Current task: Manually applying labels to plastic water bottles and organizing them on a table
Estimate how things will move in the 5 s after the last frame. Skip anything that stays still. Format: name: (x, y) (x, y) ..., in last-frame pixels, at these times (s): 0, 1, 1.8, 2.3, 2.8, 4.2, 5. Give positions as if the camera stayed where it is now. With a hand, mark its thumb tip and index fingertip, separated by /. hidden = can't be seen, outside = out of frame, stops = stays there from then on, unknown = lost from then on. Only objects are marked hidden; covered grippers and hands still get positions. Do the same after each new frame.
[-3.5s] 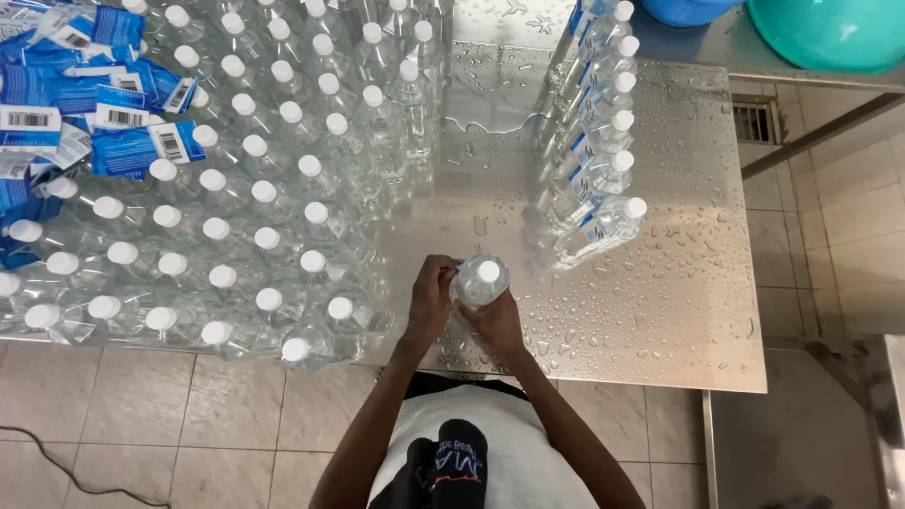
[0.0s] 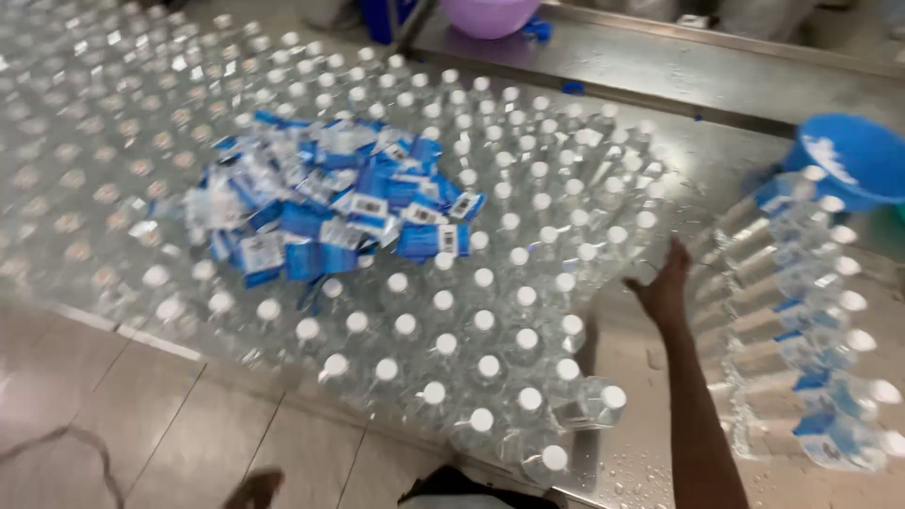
clear water bottle with white cap: (622, 257) (639, 301) (743, 426) (743, 426) (743, 426) (743, 426) (734, 418)
blue and white label sleeve: hidden (346, 239) (792, 479) (764, 481) (731, 508) (763, 507) (740, 413)
left hand: (256, 474)/(269, 467) (365, 232)/(361, 231) (803, 467)/(769, 393) (739, 471)/(733, 467) (734, 467)/outside (777, 467)/(729, 466) (731, 399)/(748, 393)
right hand: (621, 282)/(676, 236) (634, 312)/(687, 274) (771, 498)/(781, 421) (832, 480)/(789, 449) (736, 474)/(710, 498) outside (753, 451)/(747, 446)

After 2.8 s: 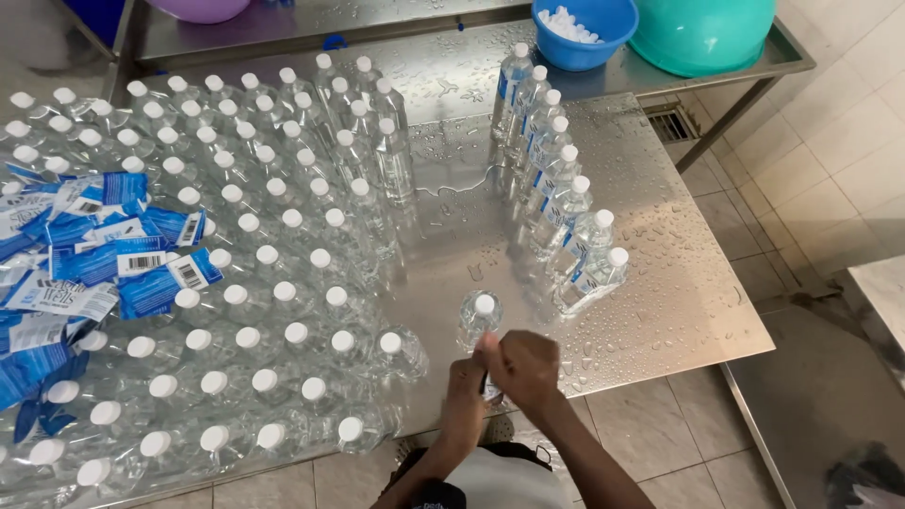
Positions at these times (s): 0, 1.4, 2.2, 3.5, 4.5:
blue and white label sleeve: (489, 385) (491, 376) (481, 299) (478, 300) (475, 314)
left hand: (484, 349)/(487, 388) (492, 338)/(475, 351) (471, 291)/(481, 279) (469, 314)/(463, 279) (452, 322)/(455, 314)
right hand: (475, 357)/(482, 382) (502, 380)/(508, 367) (498, 327)/(499, 323) (504, 301)/(495, 281) (508, 313)/(501, 289)

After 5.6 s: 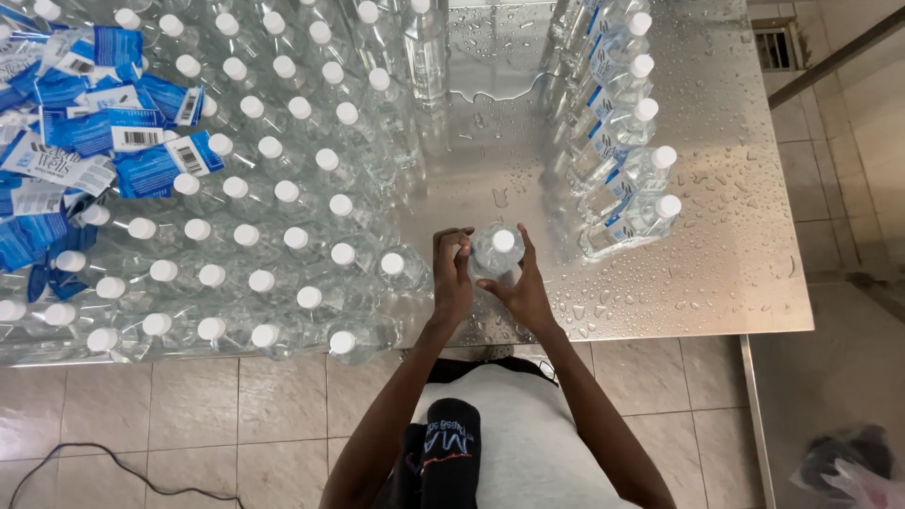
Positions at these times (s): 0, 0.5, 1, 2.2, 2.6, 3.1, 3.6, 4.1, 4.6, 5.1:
clear water bottle with white cap: (496, 252) (501, 257) (530, 280) (650, 254) (650, 242) (640, 249) stops
clear water bottle with white cap: (403, 270) (403, 270) (403, 270) (403, 270) (403, 270) (403, 270) (420, 275) (448, 275) stops
blue and white label sleeve: (493, 256) (498, 261) (527, 282) (637, 251) stops
blue and white label sleeve: hidden hidden hidden hidden hidden hidden hidden (17, 163) (423, 283) (456, 315)
left hand: (463, 246)/(468, 251) (464, 244)/(470, 248) (498, 260)/(502, 257) (623, 276)/(610, 210) (628, 264)/(611, 200) (567, 333)/(562, 299) (160, 254)/(158, 225) (57, 172)/(58, 161) (453, 330)/(458, 310) (445, 298)/(430, 295)
right hand: (475, 287)/(523, 230) (481, 277)/(521, 232) (506, 301)/(540, 265) (630, 285)/(654, 222) (627, 272)/(656, 210) (614, 329)/(629, 286) (400, 305)/(412, 248) (472, 315)/(510, 253) (469, 269)/(478, 228) (492, 279)/(486, 263)

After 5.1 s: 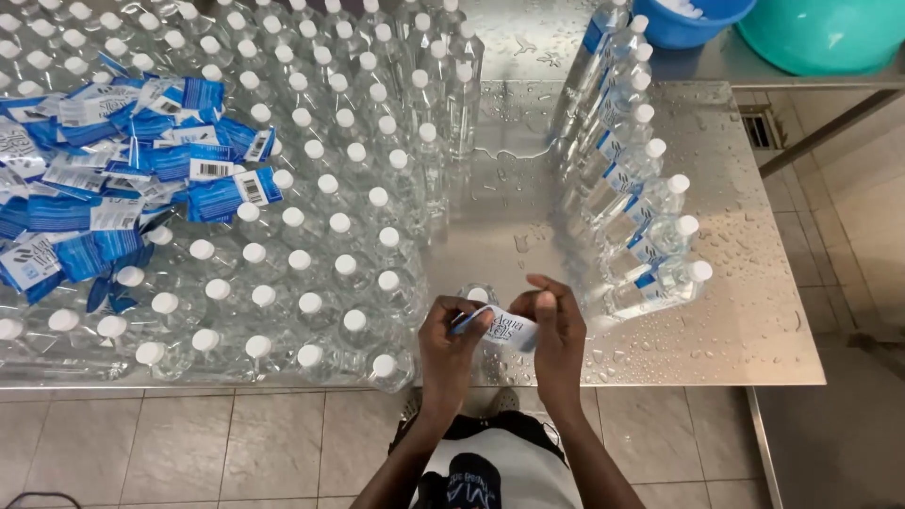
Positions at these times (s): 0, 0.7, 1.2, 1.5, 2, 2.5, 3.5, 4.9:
blue and white label sleeve: (502, 328) (514, 354) (487, 345) (489, 332) (490, 337) (496, 348) (504, 337) (493, 360)
left hand: (492, 312)/(476, 310) (512, 319)/(504, 355) (467, 283)/(475, 331) (461, 279)/(494, 307) (480, 307)/(483, 287) (474, 339)/(482, 310) (481, 314)/(490, 298) (478, 314)/(503, 293)
right hand: (539, 293)/(530, 281) (506, 324)/(525, 353) (493, 346)/(503, 317) (495, 339)/(505, 315) (501, 336)/(504, 321) (505, 349)/(515, 343) (526, 331)/(535, 330) (535, 348)/(535, 329)

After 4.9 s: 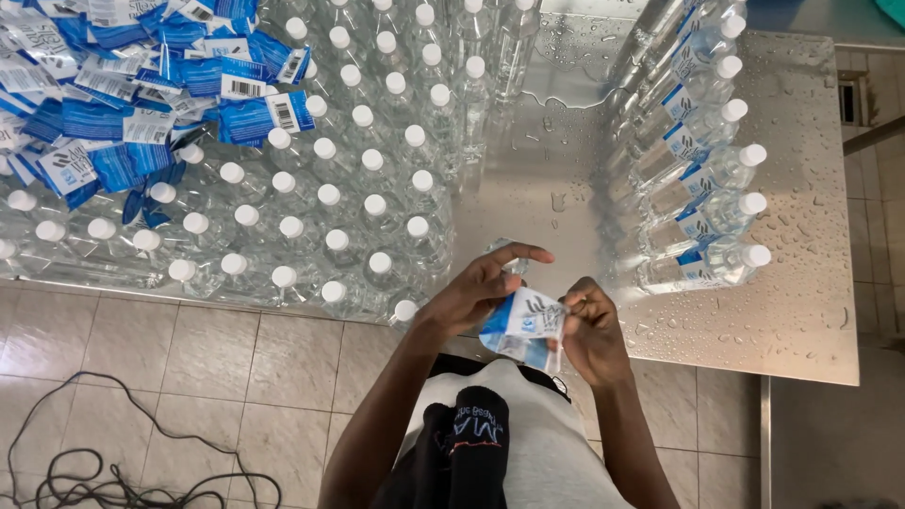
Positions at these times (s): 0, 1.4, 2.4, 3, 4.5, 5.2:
blue and white label sleeve: (525, 328) (520, 255) (508, 257) stops
left hand: (518, 281)/(546, 261) (503, 234)/(517, 224) (489, 259)/(509, 219) (490, 260)/(499, 221) (486, 261)/(489, 231) (483, 263)/(486, 233)
right hand: (570, 321)/(572, 301) (507, 300)/(512, 287) (534, 261)/(521, 234) (539, 283)/(523, 284) (530, 270)/(535, 235) (530, 271)/(531, 243)

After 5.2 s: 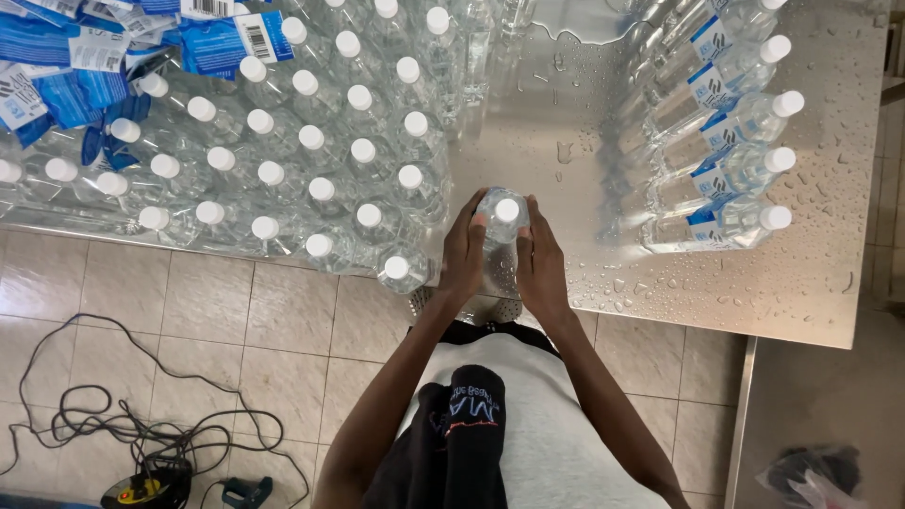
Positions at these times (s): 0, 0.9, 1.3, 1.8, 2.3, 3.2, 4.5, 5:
clear water bottle with white cap: (502, 221) (502, 223) (501, 220) (500, 224) (502, 225) (513, 228) (713, 275) (728, 275)
blue and white label sleeve: (502, 221) (500, 227) (498, 224) (498, 229) (498, 230) (511, 232) (705, 272) (717, 271)
left hand: (476, 220)/(481, 188) (471, 219)/(474, 213) (467, 229)/(467, 203) (472, 226)/(474, 214) stops
right hand: (527, 231)/(529, 200) (520, 237)/(531, 203) (486, 250)/(533, 191) (489, 249)/(535, 194) (486, 256)/(537, 193) (499, 255)/(538, 210) (685, 302)/(707, 269) (668, 275)/(702, 265)

